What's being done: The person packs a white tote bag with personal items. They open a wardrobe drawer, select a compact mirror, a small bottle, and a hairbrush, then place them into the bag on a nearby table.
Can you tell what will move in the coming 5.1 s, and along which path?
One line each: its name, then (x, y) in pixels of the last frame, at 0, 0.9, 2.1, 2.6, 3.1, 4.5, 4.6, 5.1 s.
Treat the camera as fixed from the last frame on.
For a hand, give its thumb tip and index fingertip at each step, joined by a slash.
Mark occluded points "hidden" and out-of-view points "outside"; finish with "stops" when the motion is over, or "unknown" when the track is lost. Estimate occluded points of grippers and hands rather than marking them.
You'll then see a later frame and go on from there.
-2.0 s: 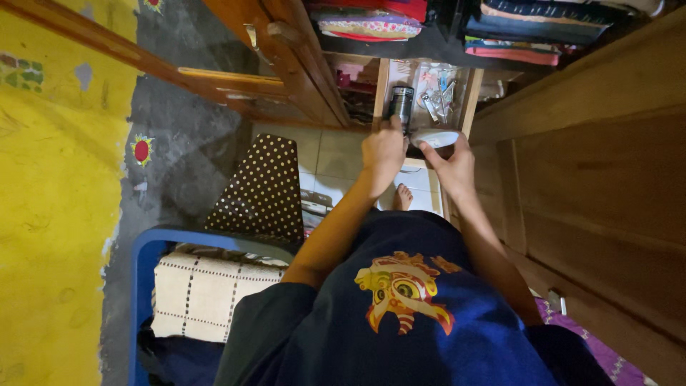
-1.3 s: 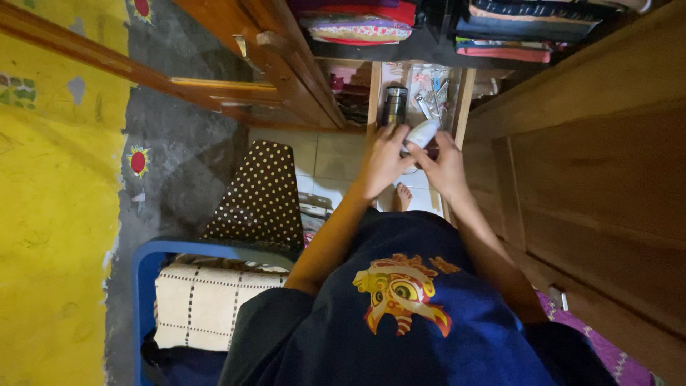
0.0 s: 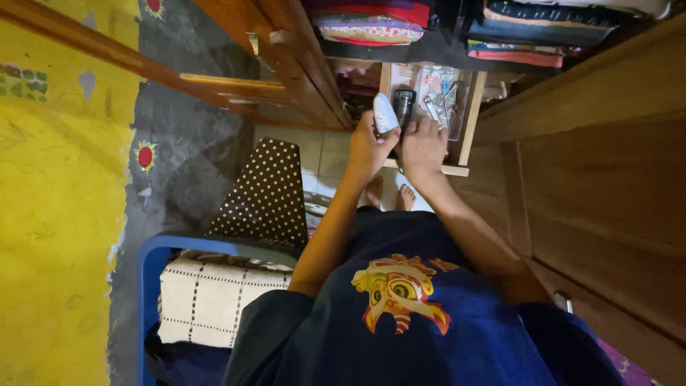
pale blue roll-on bottle: (385, 114) (377, 111) (376, 113) (372, 108) (373, 115) (355, 117) stops
black bottle with silver label: (403, 108) (400, 102) (403, 102) (401, 110) (419, 109) (375, 111) stops
left hand: (398, 129)/(383, 117) (390, 125)/(375, 110) (387, 127)/(371, 110) (380, 119)/(375, 99) (395, 121)/(382, 108) (375, 129)/(365, 110) stops
right hand: (400, 139)/(416, 124) (386, 134)/(417, 103) (385, 144)/(409, 119) (397, 137)/(400, 105) (422, 98)/(437, 90) (387, 129)/(391, 108) stops

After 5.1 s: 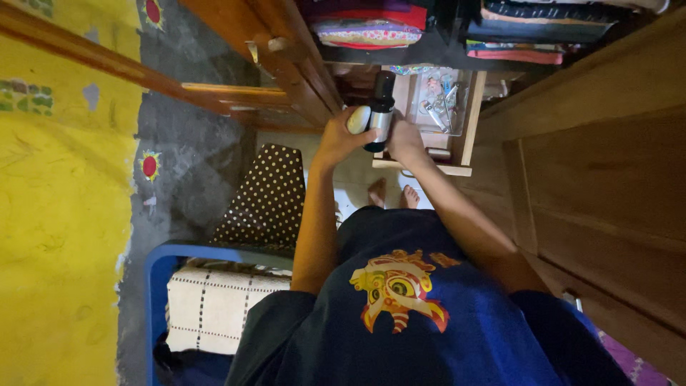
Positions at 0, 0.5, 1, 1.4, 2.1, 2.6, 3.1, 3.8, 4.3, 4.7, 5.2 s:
pale blue roll-on bottle: (359, 120) (364, 129) (377, 139) (378, 144) (415, 113) (401, 114) (391, 151) (396, 174) (398, 172) (405, 171) (408, 178)
black bottle with silver label: (381, 114) (391, 121) (404, 138) (404, 141) (411, 91) (406, 90) stops
pale pink comb: (405, 91) (411, 114) (426, 124) (412, 91) (444, 120) (438, 118) (413, 125) (428, 167) (430, 170) (437, 170) (438, 181)
wooden drawer: (428, 122) (428, 122) (428, 122) (428, 122) (428, 122) (428, 122) (428, 122) (430, 116) (429, 108) (431, 104) (431, 97)
left hand: (378, 134)/(366, 112) (380, 142)/(379, 132) (388, 156)/(398, 134) (390, 157)/(399, 138) (419, 122)/(397, 101) (421, 124)/(411, 122) (405, 165)/(406, 149) (404, 186)/(404, 164) (402, 183)/(404, 166) (409, 181)/(411, 167) (407, 176)/(401, 172)
right hand: (388, 129)/(389, 111) (412, 155)/(411, 148) (428, 182)/(426, 171) (416, 183)/(414, 172) (441, 176)/(442, 171) (437, 172)/(435, 167) (416, 183)/(414, 184) (434, 177)/(427, 173) (441, 166)/(437, 153) (443, 151)/(444, 146) (442, 159)/(441, 130)

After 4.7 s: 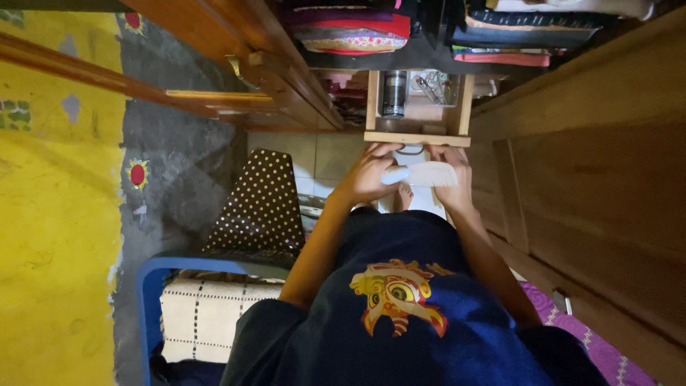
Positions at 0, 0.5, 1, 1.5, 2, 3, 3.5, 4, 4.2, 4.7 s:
pale blue roll-on bottle: (394, 176) (398, 182) (403, 145) (404, 121) (480, 183) (559, 379) outside (419, 369) (427, 361) (392, 301)
pale pink comb: (427, 175) (428, 185) (434, 145) (435, 117) (513, 167) outside outside (445, 358) (453, 350) (411, 274)
wooden drawer: (419, 108) (419, 101) (421, 86) (417, 81) (425, 89) (425, 89) (425, 89) hidden hidden hidden
wooden wardrobe door with stickers: (586, 182) (586, 182) (586, 182) (586, 182) (586, 182) (647, 249) (600, 238) (459, 212) (436, 213) (436, 170)
left hand: (399, 186)/(401, 171) (397, 180)/(390, 176) (404, 153)/(402, 141) (407, 130)/(403, 117) (502, 195)/(498, 183) outside/(577, 374) (519, 385)/(525, 381) (444, 347)/(432, 353) (444, 342)/(435, 346) (407, 285)/(398, 287)
right hand: (432, 156)/(432, 151) (432, 163)/(430, 134) (421, 131)/(433, 98) (419, 113)/(433, 76) (526, 197)/(530, 200) outside (566, 372)/(570, 361) (468, 362)/(467, 345) (453, 355)/(455, 332) (420, 288)/(421, 265)

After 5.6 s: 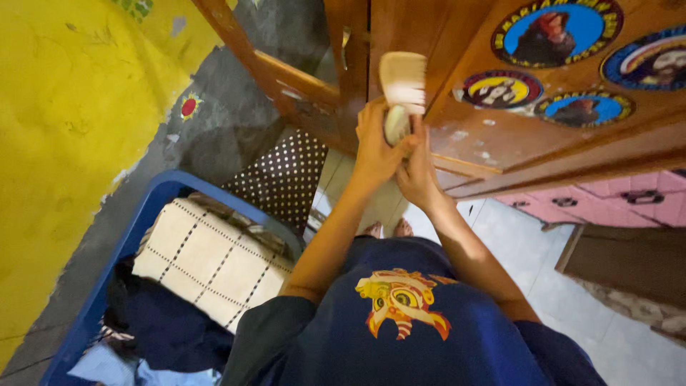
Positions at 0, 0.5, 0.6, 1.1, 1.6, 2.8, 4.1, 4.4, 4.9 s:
pale blue roll-on bottle: (397, 124) (428, 98) (427, 98) (429, 97) (431, 87) (462, 131) outside outside outside
pale pink comb: (403, 86) (446, 55) (443, 56) (446, 58) (445, 46) (477, 81) outside outside outside
wooden wardrobe door with stickers: (514, 96) (522, 79) (523, 78) (518, 78) (519, 76) (510, 120) stops
small wooden turn latch: hidden (361, 52) (361, 47) (365, 39) (368, 36) (377, 41) hidden hidden hidden
left hand: (411, 132)/(390, 105) (373, 53)/(361, 44) (373, 52)/(362, 41) (375, 48)/(363, 32) (372, 51)/(363, 38) (442, 131)/(440, 105) outside outside outside
right hand: (395, 157)/(416, 119) (413, 117)/(452, 84) (413, 116)/(451, 81) (414, 116)/(453, 79) (417, 107)/(457, 67) (440, 141)/(477, 115) outside outside outside

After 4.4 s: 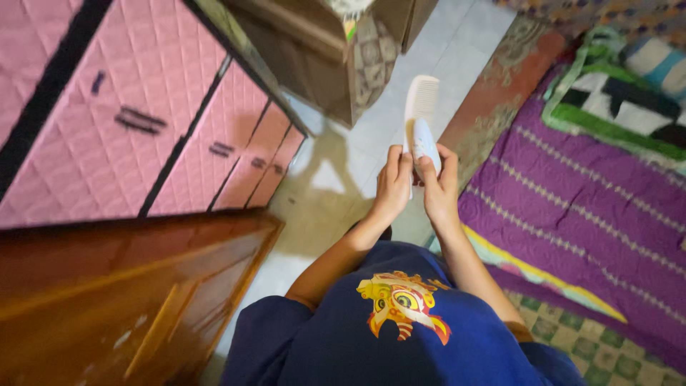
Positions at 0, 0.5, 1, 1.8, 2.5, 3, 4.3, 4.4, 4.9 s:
pale blue roll-on bottle: (426, 147) (461, 26) outside outside outside outside stops
pale pink comb: (418, 114) outside outside outside outside outside stops
left hand: (407, 155)/(408, 159) (443, 17)/(442, 16) outside outside outside outside outside/(313, 5) outside/(308, 6) outside
right hand: (425, 159)/(431, 148) (466, 23)/(469, 20) outside outside outside outside outside outside outside

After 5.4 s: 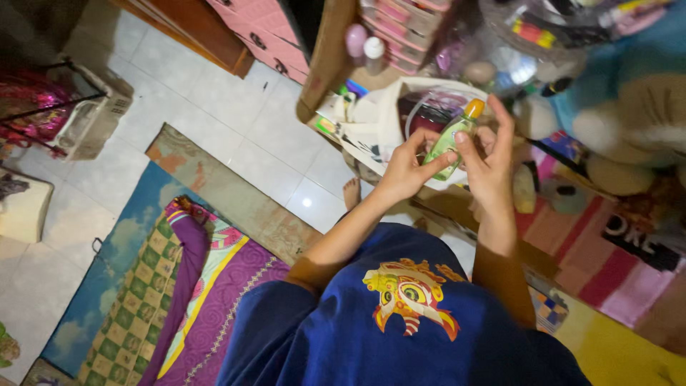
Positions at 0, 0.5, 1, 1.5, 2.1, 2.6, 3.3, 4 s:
pale blue roll-on bottle: (524, 189) (524, 189) (524, 189) (524, 189) hidden hidden (533, 201) (537, 206)
green bottle with orange cap: (453, 139) (514, 196) (543, 208) (522, 208) (517, 182) (527, 182) (528, 185) (535, 191)
left hand: (454, 157)/(444, 143) (518, 222)/(510, 197) (495, 233)/(492, 203) (483, 231)/(482, 204) (489, 217)/(488, 187) (499, 217)/(501, 199) (514, 216)/(515, 200) (524, 204)/(534, 175)
right hand: (460, 136)/(488, 100) (522, 211)/(562, 174) (547, 217)/(588, 201) (523, 216)/(551, 207) (515, 191)/(540, 181) (523, 191)/(544, 186) (529, 208)/(549, 210) (526, 209)/(552, 201)

